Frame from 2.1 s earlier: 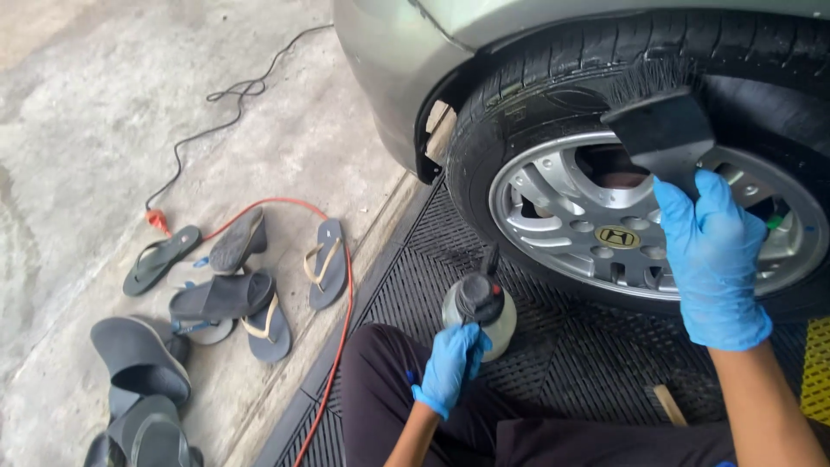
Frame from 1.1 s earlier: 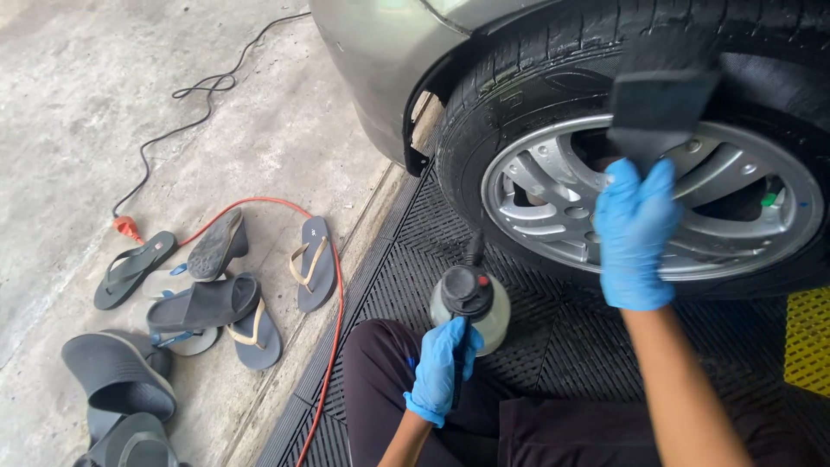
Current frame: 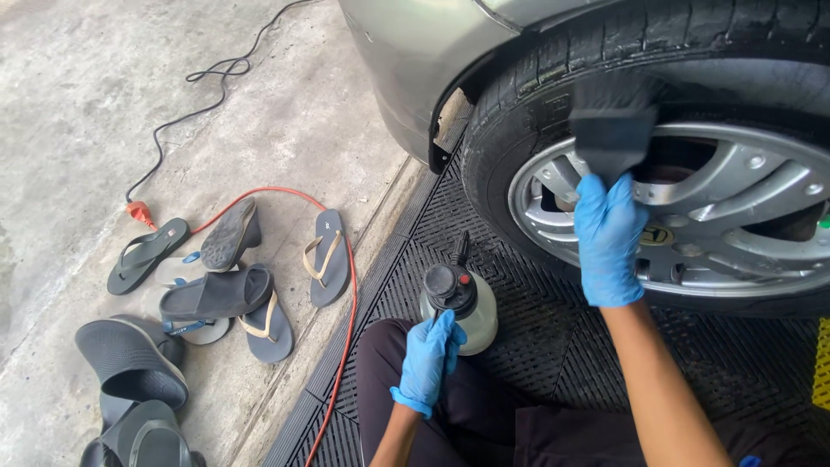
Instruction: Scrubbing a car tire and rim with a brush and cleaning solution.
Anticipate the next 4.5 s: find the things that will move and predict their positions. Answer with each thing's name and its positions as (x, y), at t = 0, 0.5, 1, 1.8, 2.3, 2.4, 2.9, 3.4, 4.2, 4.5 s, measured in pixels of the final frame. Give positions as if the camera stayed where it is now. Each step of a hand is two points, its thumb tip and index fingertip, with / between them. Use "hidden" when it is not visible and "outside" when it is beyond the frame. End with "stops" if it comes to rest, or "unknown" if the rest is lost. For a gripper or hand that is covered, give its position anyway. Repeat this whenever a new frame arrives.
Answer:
black scrub brush: (612, 135) (612, 99) (627, 111) (678, 128) (751, 101) (793, 90) (606, 130) (598, 146) (618, 118) (559, 143)
pump spray bottle with black top: (458, 304) (421, 266) (420, 275) (471, 308) (546, 335) (587, 334) outside outside (777, 392) (777, 392)
left hand: (449, 310)/(461, 339) (406, 270)/(416, 302) (403, 273)/(411, 303) (446, 336)/(459, 363) (556, 366)/(550, 386) (604, 367)/(595, 378) (810, 373)/(799, 361) (775, 355)/(771, 344) (682, 385)/(687, 373) (486, 321)/(492, 311)
right hand: (590, 177)/(590, 176) (561, 154)/(548, 172) (581, 164)/(563, 182) (661, 177)/(653, 196) (707, 185)/(683, 218) (745, 195)/(698, 228) (610, 196)/(586, 221) (592, 199)/(573, 221) (596, 171)/(575, 188) (542, 179)/(537, 190)

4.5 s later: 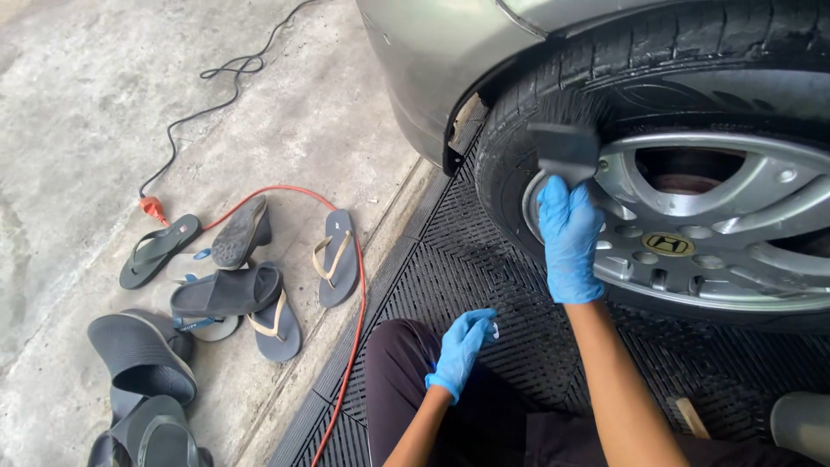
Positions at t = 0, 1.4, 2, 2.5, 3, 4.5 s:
black scrub brush: (567, 147) (497, 180) (509, 195) (497, 209) (502, 214) (506, 144)
right hand: (548, 183)/(543, 194) (492, 208)/(492, 217) (504, 222)/(500, 225) (498, 224)/(495, 240) (501, 225)/(496, 236) (480, 178)/(470, 185)

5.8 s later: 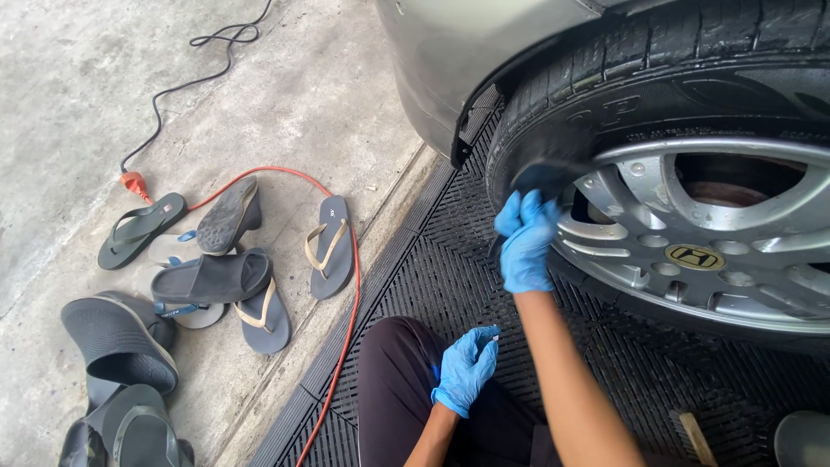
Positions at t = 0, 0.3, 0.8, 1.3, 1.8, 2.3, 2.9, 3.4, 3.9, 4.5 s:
black scrub brush: (545, 179) (554, 188) (533, 203) (528, 202) (519, 195) (550, 182) (514, 179) (517, 157) (547, 141) (535, 153)
right hand: (536, 184)/(525, 197) (551, 207)/(526, 238) (526, 218)/(520, 242) (523, 211)/(516, 237) (514, 204)/(493, 227) (542, 188)/(547, 191) (501, 196)/(490, 213) (507, 181)/(500, 207) (521, 173)/(506, 203) (521, 183)/(503, 197)

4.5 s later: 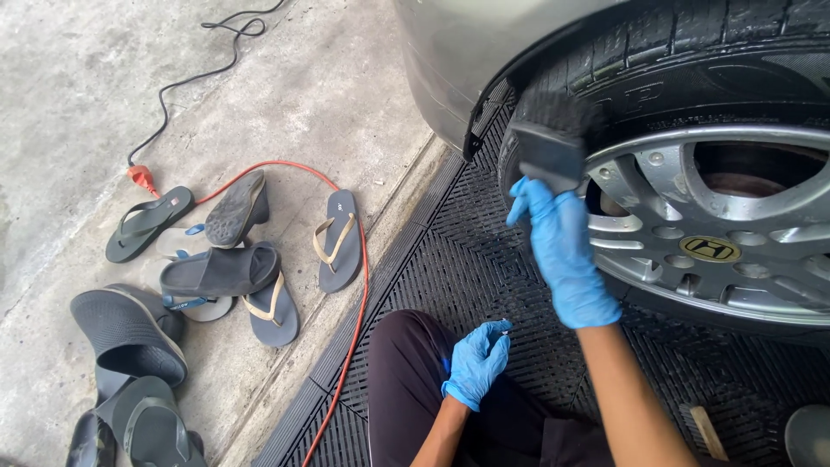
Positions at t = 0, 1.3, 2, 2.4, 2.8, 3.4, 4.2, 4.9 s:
black scrub brush: (549, 153) (568, 157) (584, 148) (551, 196) (532, 224) (507, 200) (502, 207) (531, 187)
right hand: (534, 183)/(515, 197) (549, 185)/(544, 202) (562, 174)/(553, 194) (540, 221)/(539, 231) (533, 239)/(527, 250) (504, 214)/(504, 211) (499, 225)/(507, 233) (528, 211)/(524, 213)

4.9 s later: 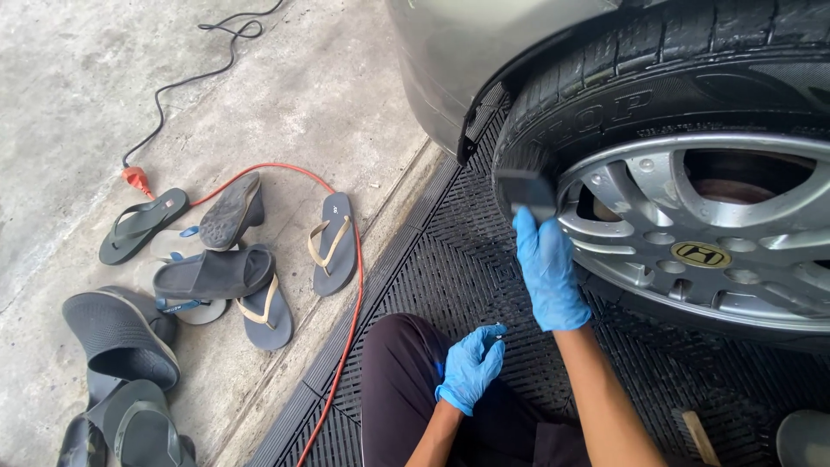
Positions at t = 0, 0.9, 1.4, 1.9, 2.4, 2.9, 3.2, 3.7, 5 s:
black scrub brush: (525, 191) (537, 182) (649, 145) (700, 142) (640, 151) (548, 192) (557, 162) (567, 131) (595, 152)
right hand: (522, 215)/(519, 217) (521, 195)/(508, 214) (608, 164)/(580, 156) (633, 171)/(590, 170) (589, 170)/(561, 187) (528, 216)/(516, 220) (546, 184)/(534, 190) (548, 168)/(533, 172) (562, 166)/(540, 182)

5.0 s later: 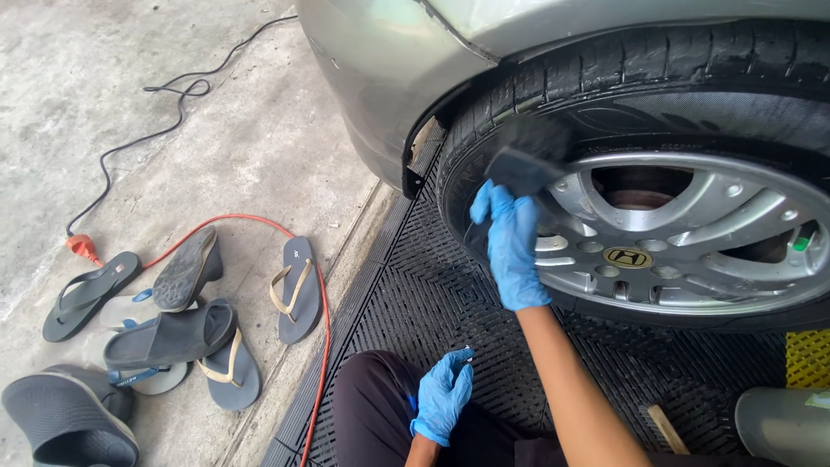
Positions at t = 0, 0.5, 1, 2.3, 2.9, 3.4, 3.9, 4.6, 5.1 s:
black scrub brush: (523, 171) (595, 169) (516, 173) (530, 158) (560, 141) (488, 219) (483, 253) (474, 240) (480, 213)
left hand: (469, 368)/(468, 352) (468, 368)/(468, 353) (469, 367)/(468, 353) (472, 365)/(471, 351) (471, 360)/(469, 345) (474, 364)/(472, 349) (474, 362)/(471, 347) (453, 346)/(461, 333) (469, 290)/(465, 269)
right hand: (497, 185)/(482, 201) (537, 181)/(520, 179) (487, 196)/(471, 209) (505, 191)/(491, 216) (525, 174)/(513, 217) (486, 239)/(487, 250) (479, 264)/(479, 267) (470, 260)/(464, 266) (471, 232)/(461, 241)

